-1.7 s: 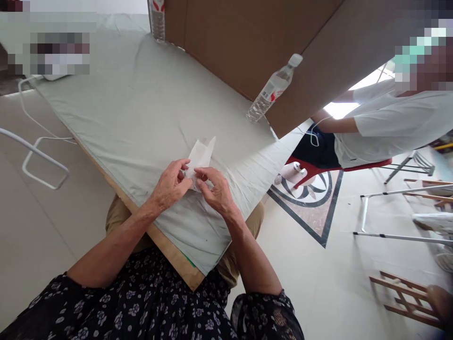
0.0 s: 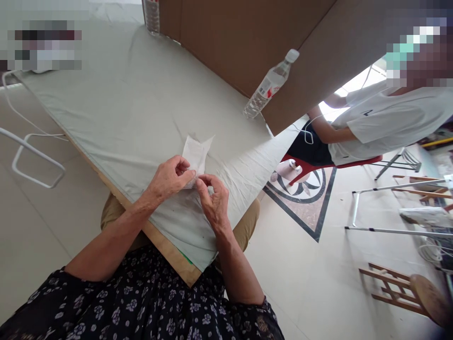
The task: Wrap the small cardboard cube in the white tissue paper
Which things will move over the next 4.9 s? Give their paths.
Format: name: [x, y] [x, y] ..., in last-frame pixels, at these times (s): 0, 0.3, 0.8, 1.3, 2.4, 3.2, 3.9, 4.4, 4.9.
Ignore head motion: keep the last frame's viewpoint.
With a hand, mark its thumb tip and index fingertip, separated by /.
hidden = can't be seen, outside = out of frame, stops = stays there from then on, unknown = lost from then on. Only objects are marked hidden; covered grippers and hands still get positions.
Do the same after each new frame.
white tissue paper: [196, 157] [198, 157] [201, 159] [196, 155] [197, 153] [194, 167] [193, 177] [193, 170] [194, 167]
left hand: [192, 171]/[188, 168] [192, 171]/[190, 174] [192, 171]/[189, 175] [192, 172]/[192, 170] [194, 176]/[198, 173] [197, 176]/[191, 159] [180, 187]/[189, 168] [190, 178]/[193, 158] [191, 173]/[191, 151]
right hand: [198, 179]/[196, 180] [196, 183]/[198, 180] [213, 175]/[210, 160] [196, 173]/[190, 176] [193, 158]/[197, 157] [194, 166]/[188, 170] [195, 180]/[187, 170] [199, 171]/[194, 170] [197, 175]/[204, 156]

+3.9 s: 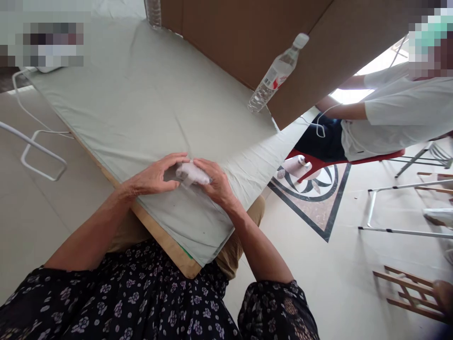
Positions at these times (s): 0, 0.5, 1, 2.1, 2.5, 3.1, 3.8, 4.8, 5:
white tissue paper: [193, 173] [193, 164] [194, 162] [189, 167] [186, 167] [188, 171] [180, 163] [181, 163] [185, 153]
small cardboard cube: hidden [190, 177] [191, 175] [187, 173] [185, 170] [186, 173] [178, 163] [177, 166] [177, 167]
left hand: [180, 182]/[189, 164] [190, 174]/[194, 154] [191, 169]/[192, 147] [190, 164]/[188, 148] [188, 160]/[189, 147] [188, 160]/[188, 149] [181, 169]/[178, 147] [185, 178]/[186, 143] [186, 170]/[179, 133]
right hand: [196, 176]/[188, 165] [199, 166]/[195, 166] [197, 171]/[205, 152] [195, 159]/[191, 163] [192, 159]/[189, 160] [189, 186]/[192, 165] [200, 171]/[195, 170] [195, 146]/[195, 152] [200, 125]/[199, 132]

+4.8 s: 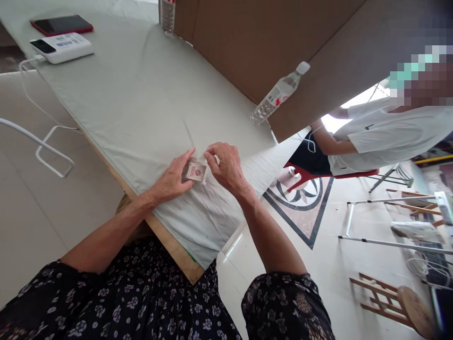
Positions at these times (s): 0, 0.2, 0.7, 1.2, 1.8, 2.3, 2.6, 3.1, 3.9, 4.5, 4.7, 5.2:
white tissue paper: [199, 169] [202, 160] [201, 163] [203, 157] [201, 157] [196, 151] [193, 161] stops
small cardboard cube: [195, 172] [198, 174] [199, 176] [199, 176] [199, 176] [199, 176] [199, 176] [198, 165] [244, 158] stops
left hand: [192, 182]/[195, 148] [194, 174]/[189, 138] [196, 153]/[195, 154] [190, 138]/[188, 139] [180, 144]/[181, 146] [184, 144]/[184, 132] [174, 161]/[173, 167] [185, 185]/[184, 153] [181, 183]/[179, 150] [183, 183]/[180, 150] [183, 183]/[180, 150] [185, 177]/[182, 151]
right hand: [205, 152]/[204, 158] [212, 133]/[209, 139] [224, 122]/[223, 127] [219, 146]/[215, 149] [222, 146]/[220, 148] [218, 143]/[215, 142] [205, 185]/[197, 186] [199, 167]/[202, 152] [229, 192]/[237, 180] [232, 191]/[235, 182] [233, 191]/[235, 182] [210, 179]/[208, 169]

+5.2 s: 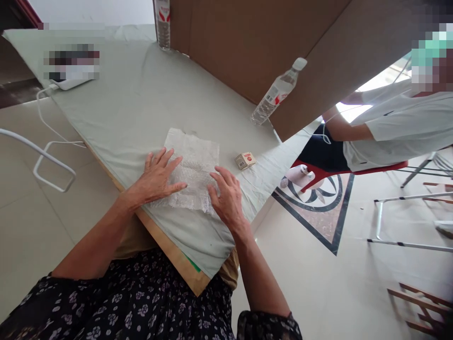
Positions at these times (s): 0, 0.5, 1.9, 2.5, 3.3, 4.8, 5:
white tissue paper: [191, 169] [191, 169] [191, 169] [192, 170] [193, 155] [188, 157] [187, 156]
small cardboard cube: [246, 161] [246, 161] [191, 173] [190, 174] [191, 173] hidden hidden
left hand: [185, 185]/[182, 159] [186, 190]/[182, 160] [179, 193]/[183, 163] [170, 194]/[176, 194] [186, 169]/[184, 172] [170, 167]/[159, 156] [170, 168]/[162, 158]
right hand: [210, 185]/[208, 175] [229, 182]/[227, 177] [187, 182]/[189, 160] [191, 209]/[189, 199] [199, 171]/[202, 174] [184, 180]/[183, 176] [184, 180]/[184, 177]

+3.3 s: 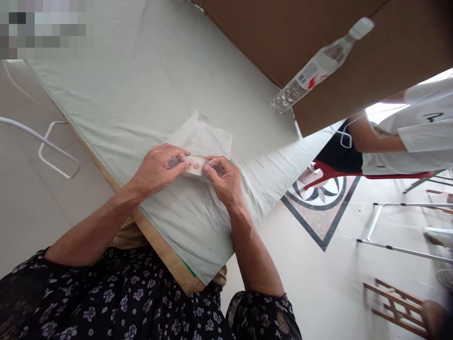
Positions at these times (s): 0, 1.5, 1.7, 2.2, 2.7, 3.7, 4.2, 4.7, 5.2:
white tissue paper: [200, 147] [194, 148] [193, 147] [202, 149] [210, 159] [209, 154] [202, 149] stops
left hand: [189, 162]/[186, 165] [170, 158]/[159, 143] [171, 159]/[161, 146] [184, 160]/[183, 156] [192, 169]/[195, 165] [195, 170]/[196, 166] [194, 170]/[196, 171] [198, 172]/[198, 148] [197, 173]/[206, 163]
right hand: [205, 166]/[208, 170] [187, 174]/[185, 169] [186, 174]/[186, 170] [188, 173]/[189, 169] [221, 181]/[219, 175] [212, 170]/[229, 149] [199, 166]/[212, 143] [204, 172]/[198, 148] [196, 149]/[204, 144]

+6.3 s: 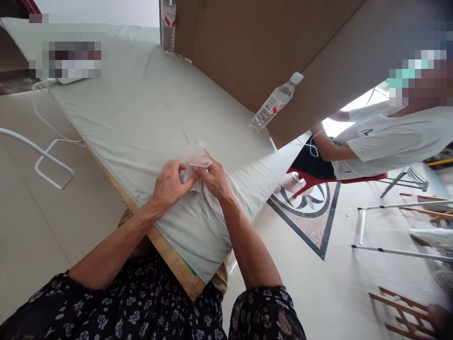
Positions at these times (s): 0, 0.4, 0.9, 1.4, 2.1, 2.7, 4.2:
white tissue paper: [194, 161] [192, 186] [191, 180] [191, 178] [194, 175] [192, 179] [191, 180]
left hand: [191, 178]/[186, 168] [189, 181]/[189, 177] [192, 183]/[193, 175] [196, 181]/[194, 162] [196, 174]/[193, 159] [191, 180]/[190, 159] [189, 174]/[188, 157]
right hand: [192, 166]/[193, 166] [193, 191]/[189, 179] [195, 176]/[193, 179] [198, 182]/[202, 169] [194, 183]/[206, 155] [199, 165]/[201, 157] [197, 186]/[199, 169]

